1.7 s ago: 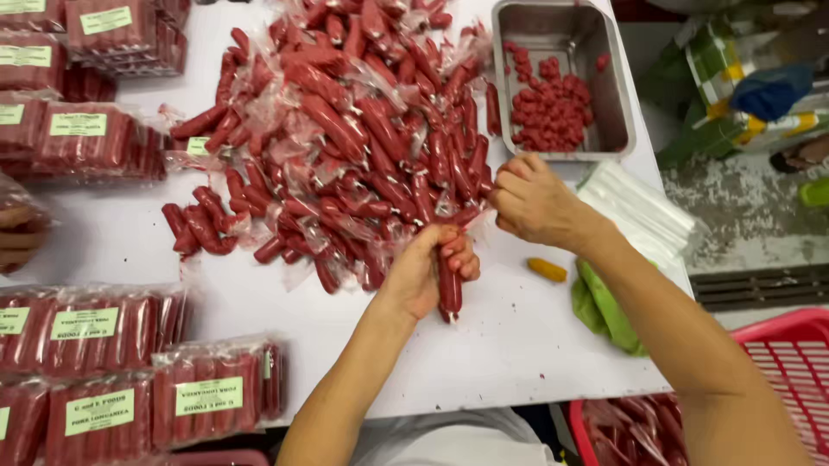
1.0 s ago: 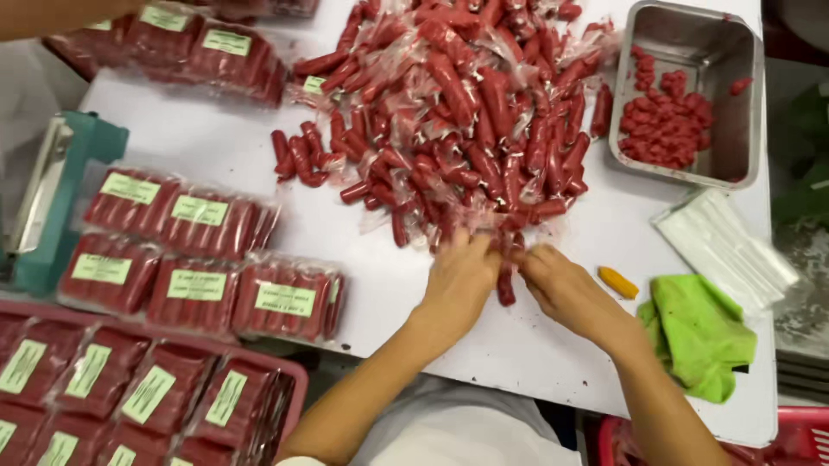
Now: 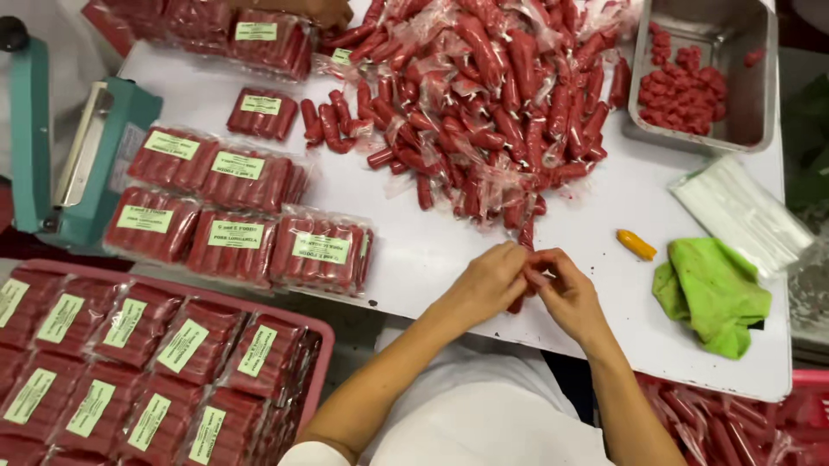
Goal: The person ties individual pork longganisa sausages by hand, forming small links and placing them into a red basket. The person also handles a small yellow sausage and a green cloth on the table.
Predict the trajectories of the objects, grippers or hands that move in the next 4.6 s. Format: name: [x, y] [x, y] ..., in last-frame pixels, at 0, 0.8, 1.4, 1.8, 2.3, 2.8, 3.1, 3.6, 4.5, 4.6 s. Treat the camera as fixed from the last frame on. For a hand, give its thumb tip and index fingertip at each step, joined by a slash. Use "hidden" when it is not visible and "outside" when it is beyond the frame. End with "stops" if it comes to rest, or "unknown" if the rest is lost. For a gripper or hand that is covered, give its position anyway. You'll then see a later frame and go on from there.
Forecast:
red sausage in clear casing: [521, 290] [528, 256] [638, 347] hidden hidden hidden hidden hidden hidden hidden
red sausage in clear casing: hidden hidden hidden [411, 141] [480, 243] [555, 259] [556, 237] [518, 248] [501, 273] [505, 271]
left hand: [523, 276]/[524, 273] [528, 263]/[522, 265] [472, 199]/[469, 190] [427, 164]/[397, 144] [501, 244]/[498, 226] [577, 237]/[584, 247] [585, 210]/[574, 227] [537, 212]/[519, 227] [495, 270]/[494, 260] [494, 266]/[499, 261]
right hand: [532, 276]/[528, 261] [536, 254]/[531, 257] [713, 376]/[708, 375] [692, 350]/[688, 330] [508, 228]/[494, 226] [593, 250]/[583, 206] [579, 225]/[596, 226] [635, 136]/[642, 143] [511, 279]/[528, 281] [523, 276]/[522, 276]

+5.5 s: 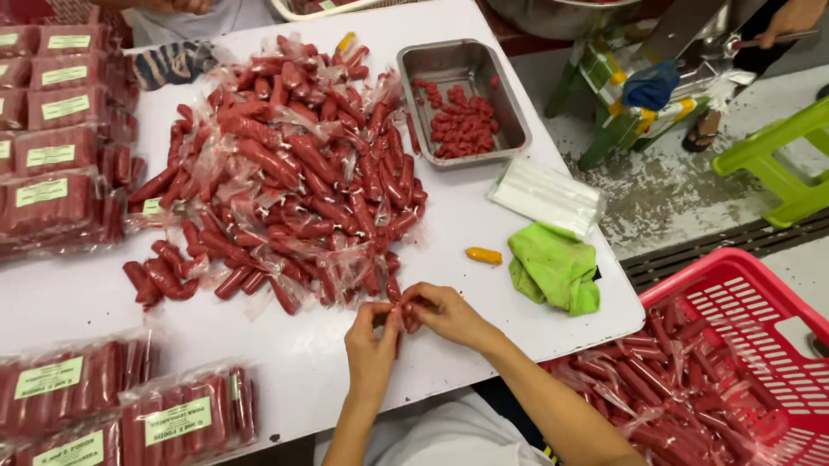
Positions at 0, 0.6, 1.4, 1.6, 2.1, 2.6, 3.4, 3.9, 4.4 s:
red sausage in clear casing: [403, 321] [389, 321] [378, 331] [360, 321] [441, 334] [376, 360] [412, 293] [426, 267] [466, 347]
left hand: [395, 314]/[391, 311] [391, 316]/[382, 311] [373, 303]/[381, 295] [360, 301]/[364, 291] [458, 300]/[466, 292] [377, 327]/[386, 316] [414, 293]/[418, 298] [442, 247]/[449, 257] [455, 325]/[467, 322]
right hand: [409, 306]/[402, 306] [395, 306]/[393, 307] [412, 297]/[408, 282] [368, 332]/[362, 310] outside [466, 41]/[469, 39] [431, 299]/[419, 278] [488, 69]/[478, 84] [508, 357]/[502, 357]

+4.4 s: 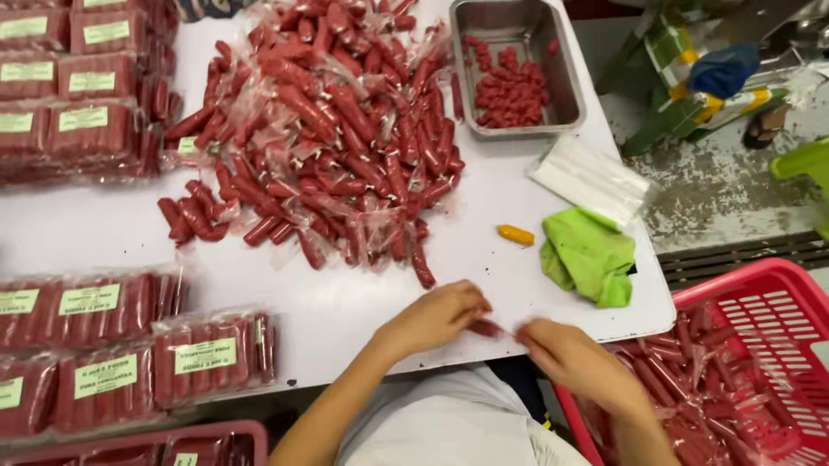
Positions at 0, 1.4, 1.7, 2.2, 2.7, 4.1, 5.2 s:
red sausage in clear casing: [482, 326] [488, 36] stops
red sausage in clear casing: hidden [432, 298] [444, 265] [464, 266] [417, 258] [442, 311] [486, 305]
left hand: [475, 304]/[487, 302] [440, 277]/[446, 300] [447, 249]/[458, 256] [480, 222]/[466, 237] [424, 222]/[428, 234] [439, 290]/[435, 291] [479, 304]/[479, 298]
right hand: [526, 343]/[518, 341] [462, 246]/[453, 249] [454, 262]/[441, 235] [492, 223]/[502, 220] [514, 98]/[510, 83] [447, 294]/[441, 284] [507, 266]/[511, 267]

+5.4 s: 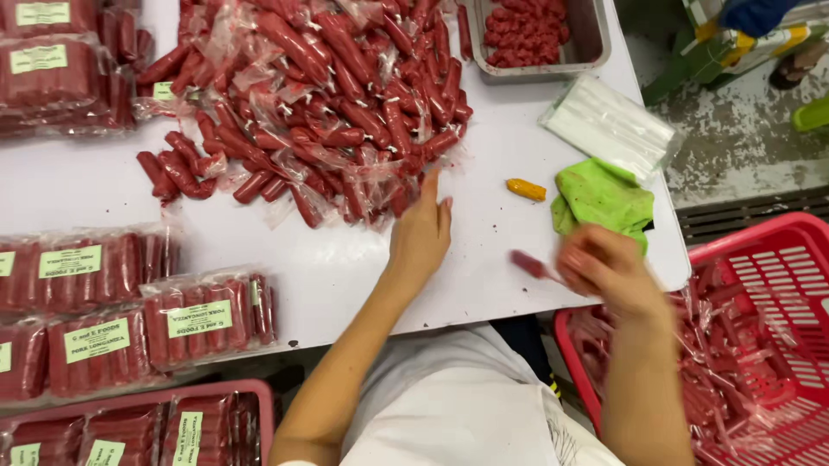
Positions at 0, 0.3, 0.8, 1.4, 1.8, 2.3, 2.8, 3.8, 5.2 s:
red sausage in clear casing: hidden [438, 155] [394, 245] [464, 270] [405, 212] [438, 197] [435, 164] [470, 204] [431, 252]
left hand: [448, 201]/[435, 171] [439, 165]/[434, 170] [411, 241]/[401, 223] [476, 237]/[492, 248] [405, 211]/[411, 223] [441, 146]/[435, 166] [413, 134]/[424, 129] [473, 215]/[476, 209] [419, 244]/[420, 247]
right hand: [572, 253]/[568, 254] [693, 302]/[669, 272] [424, 223]/[397, 203] [540, 210]/[510, 179] [413, 224]/[416, 218] [482, 93]/[494, 92] [535, 150]/[535, 143] [484, 216]/[464, 193] [437, 247]/[426, 237]

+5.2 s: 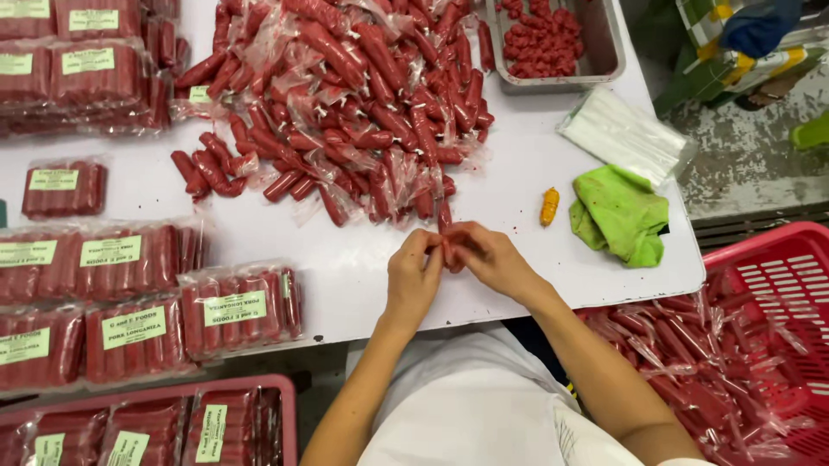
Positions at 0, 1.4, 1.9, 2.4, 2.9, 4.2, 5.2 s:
red sausage in clear casing: hidden [445, 161] [457, 251] [493, 320] [461, 214] [445, 259] hidden
left hand: [438, 246]/[439, 248] [468, 206]/[472, 193] [477, 209]/[473, 212] [495, 266]/[492, 296] [449, 257]/[443, 245] [437, 253]/[443, 262] [434, 286]/[438, 280]
right hand: [456, 249]/[446, 239] [706, 372]/[692, 372] [499, 220]/[479, 187] [453, 228]/[457, 228] [456, 257]/[458, 255] [453, 247]/[444, 245] [402, 183]/[407, 167]

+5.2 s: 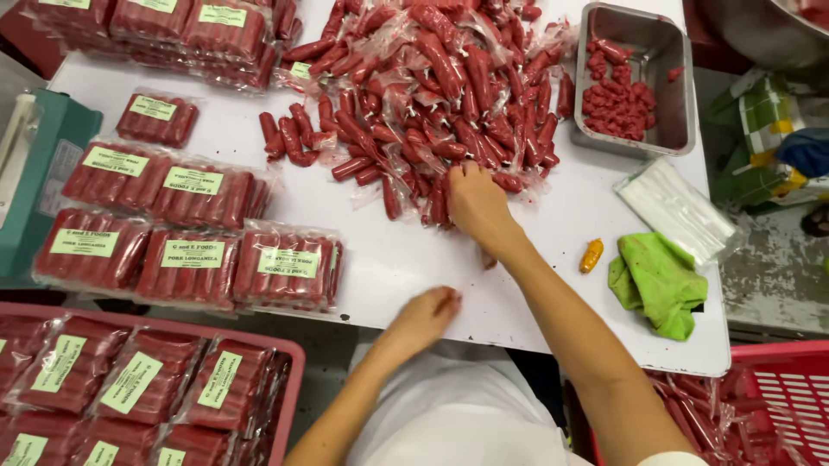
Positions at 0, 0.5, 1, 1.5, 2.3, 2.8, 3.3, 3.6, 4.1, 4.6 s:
red sausage in clear casing: hidden [534, 277] [534, 306] [483, 264] [551, 272] [490, 249] [501, 227] [542, 236] [507, 271] [489, 275]
left hand: [457, 301]/[460, 297] [554, 319]/[563, 302] [547, 285]/[558, 298] [488, 246]/[501, 247] [564, 239]/[551, 250] [504, 210]/[494, 226] [509, 244]/[514, 241] [520, 267]/[518, 257] [498, 268]/[497, 265] [476, 266]/[477, 268]
right hand: [451, 197]/[459, 184] [571, 251]/[548, 240] [574, 246]/[579, 253] [522, 263]/[493, 226] [575, 252]/[582, 249] [578, 136]/[586, 137] [550, 234]/[542, 230] [533, 281]/[533, 282] [510, 273]/[507, 267] [493, 267]/[483, 258]

